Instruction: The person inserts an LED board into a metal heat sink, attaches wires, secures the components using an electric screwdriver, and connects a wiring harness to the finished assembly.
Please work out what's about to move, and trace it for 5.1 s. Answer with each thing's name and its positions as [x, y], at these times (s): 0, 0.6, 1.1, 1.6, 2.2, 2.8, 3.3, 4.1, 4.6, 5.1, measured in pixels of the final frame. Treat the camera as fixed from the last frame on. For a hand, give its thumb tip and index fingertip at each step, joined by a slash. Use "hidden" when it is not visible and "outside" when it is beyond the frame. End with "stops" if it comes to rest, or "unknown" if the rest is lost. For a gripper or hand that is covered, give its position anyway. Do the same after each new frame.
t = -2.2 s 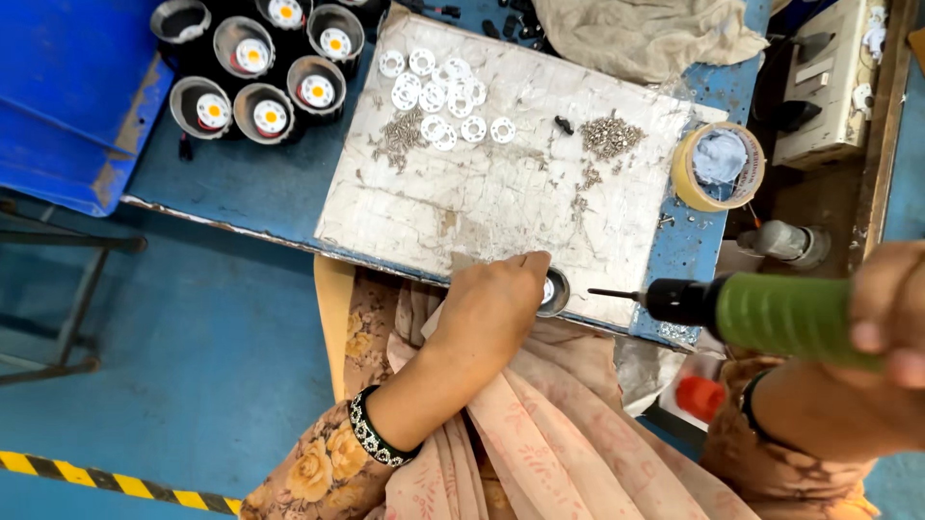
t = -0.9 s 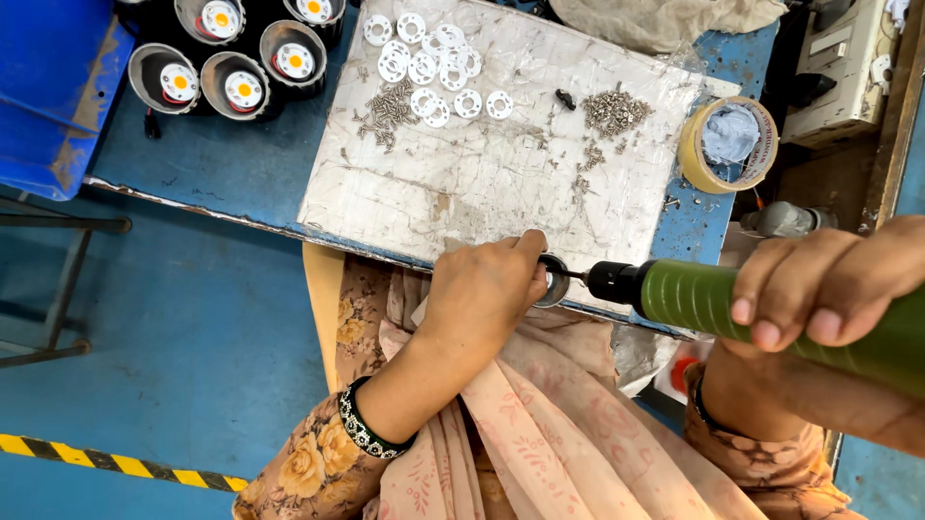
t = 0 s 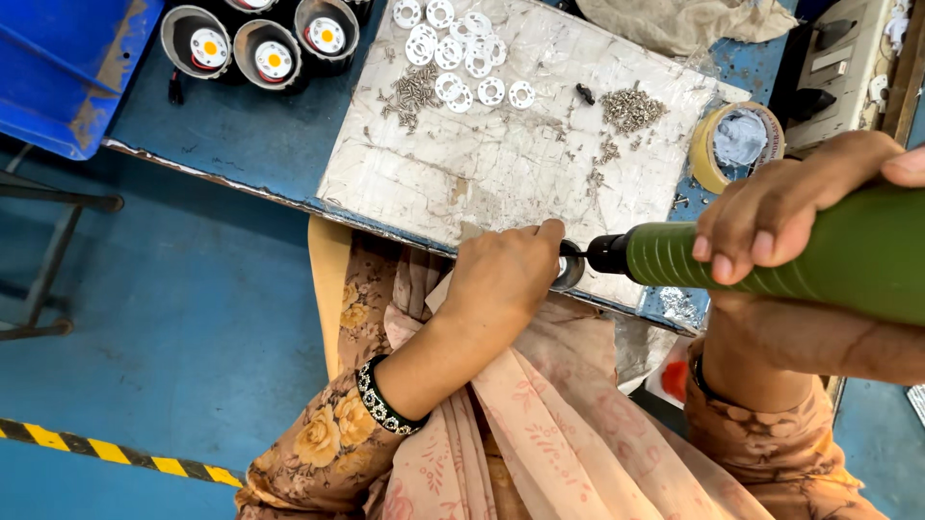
green electric screwdriver: [759, 259] [747, 256] [762, 258] [799, 293] [783, 274] [757, 271] [729, 282] [915, 277] outside outside
black LED heat sink with cable: [565, 266] [560, 270] [560, 266] [562, 268] [563, 263] [556, 268] [558, 263] [543, 258] [413, 160] [422, 167]
left hand: [546, 254]/[541, 247] [540, 293]/[556, 230] [547, 292]/[557, 228] [553, 294]/[574, 241] [553, 295]/[568, 260] [561, 296]/[555, 228] [548, 290]/[556, 226] [556, 288]/[539, 217] [393, 162]/[411, 137] [381, 165]/[428, 136]
right hand: outside/[883, 171] outside/[842, 192] outside/[841, 189] outside outside/[914, 190] [730, 231]/[835, 171] [729, 268]/[791, 215] outside [876, 436]/outside [578, 344]/[570, 319]

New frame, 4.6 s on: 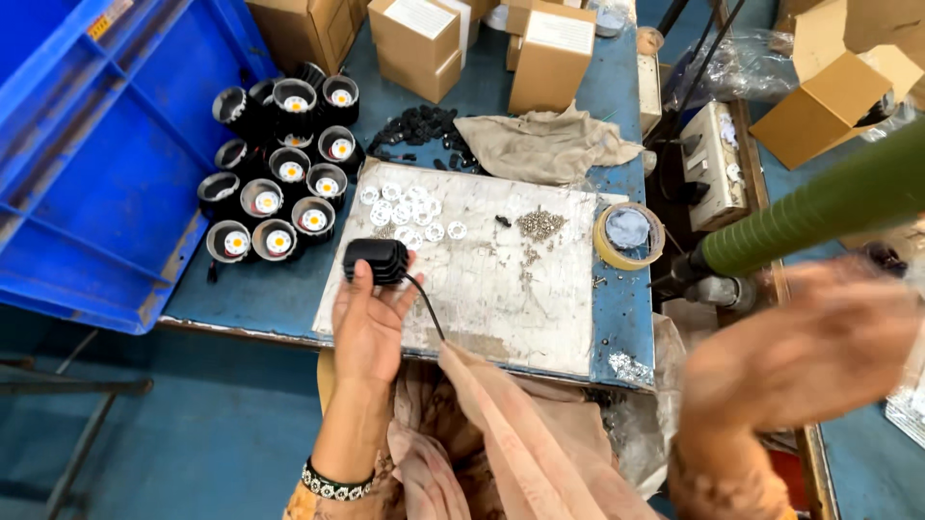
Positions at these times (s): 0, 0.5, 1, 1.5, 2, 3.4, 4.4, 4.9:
black LED heat sink with cable: [376, 261] [377, 261] [380, 267] [413, 294] [490, 341] [513, 310] stops
left hand: [360, 264]/[373, 247] [348, 262]/[380, 241] [357, 272]/[380, 249] [385, 299]/[409, 273] [463, 341]/[490, 314] [524, 333]/[502, 276] [530, 328]/[517, 287] [523, 328]/[517, 276]
right hand: [672, 351]/[694, 292] [517, 371]/[510, 355] [513, 405]/[521, 383] [490, 433]/[486, 373] [555, 393]/[554, 381] [529, 273]/[523, 269] [526, 284]/[533, 246] [516, 332]/[520, 303]

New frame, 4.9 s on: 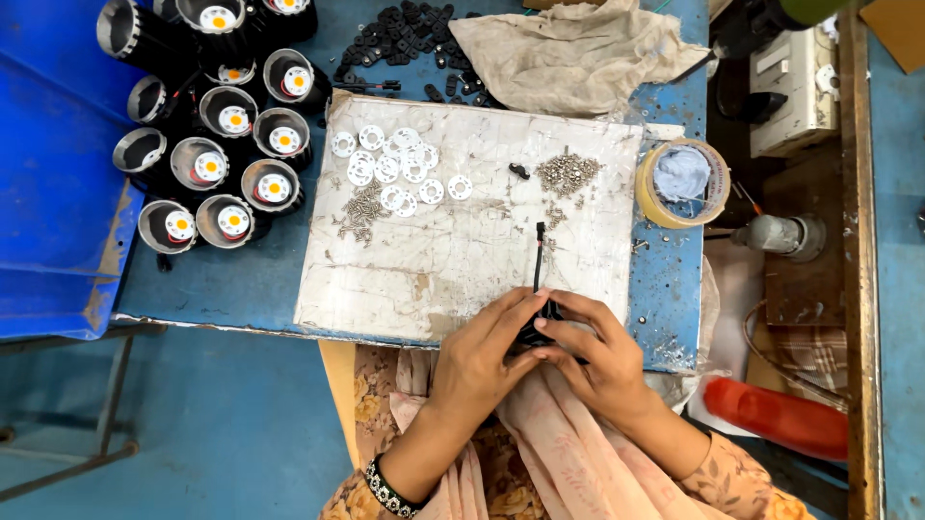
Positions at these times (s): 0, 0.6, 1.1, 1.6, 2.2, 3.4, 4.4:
small black plastic cable clip: hidden hidden hidden hidden hidden [454, 277] [547, 316]
left hand: [545, 349]/[538, 291] [549, 289]/[538, 282] [541, 287]/[529, 288] [543, 282]/[531, 283] [443, 96]/[419, 75] [450, 289]/[451, 267] [534, 328]/[536, 318]
right hand: [537, 347]/[542, 317] [537, 348]/[547, 317] [537, 351]/[545, 319] [539, 352]/[541, 301] [534, 359]/[535, 306] [539, 355]/[542, 297] [537, 362]/[559, 287]

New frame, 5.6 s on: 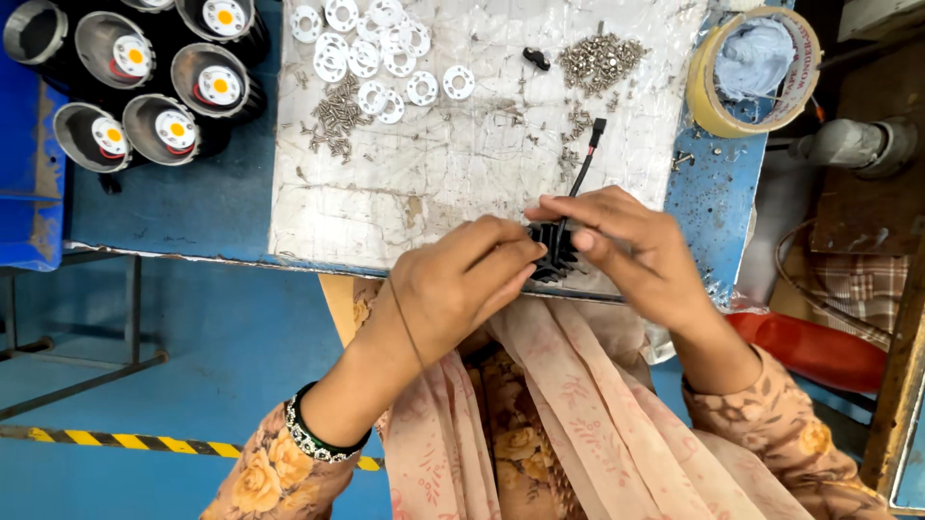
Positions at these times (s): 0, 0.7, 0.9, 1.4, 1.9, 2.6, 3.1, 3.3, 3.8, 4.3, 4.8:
black LED heat sink with cable: [552, 248] [551, 252] [553, 256] [559, 258] [567, 264] [558, 264] [556, 266] [553, 261] [556, 248] stops
small black plastic cable clip: [543, 238] [545, 233] hidden hidden hidden hidden [566, 256] [565, 245] [564, 222] [565, 238] [566, 226]
left hand: [525, 278]/[535, 252] [535, 267]/[541, 245] [544, 259]/[544, 242] [540, 249]/[539, 244] [546, 266]/[547, 251] [550, 257]/[556, 249] [546, 261]/[561, 246] [538, 256]/[557, 243] [549, 253]/[567, 230] [553, 255]/[563, 224] [546, 253]/[554, 242]
right hand: [567, 247]/[549, 200] [552, 217]/[541, 194] [551, 220]/[540, 198] [554, 209]/[543, 191] [543, 288]/[578, 243] [546, 291]/[591, 247] [542, 295]/[581, 236] [541, 294]/[580, 241] stops

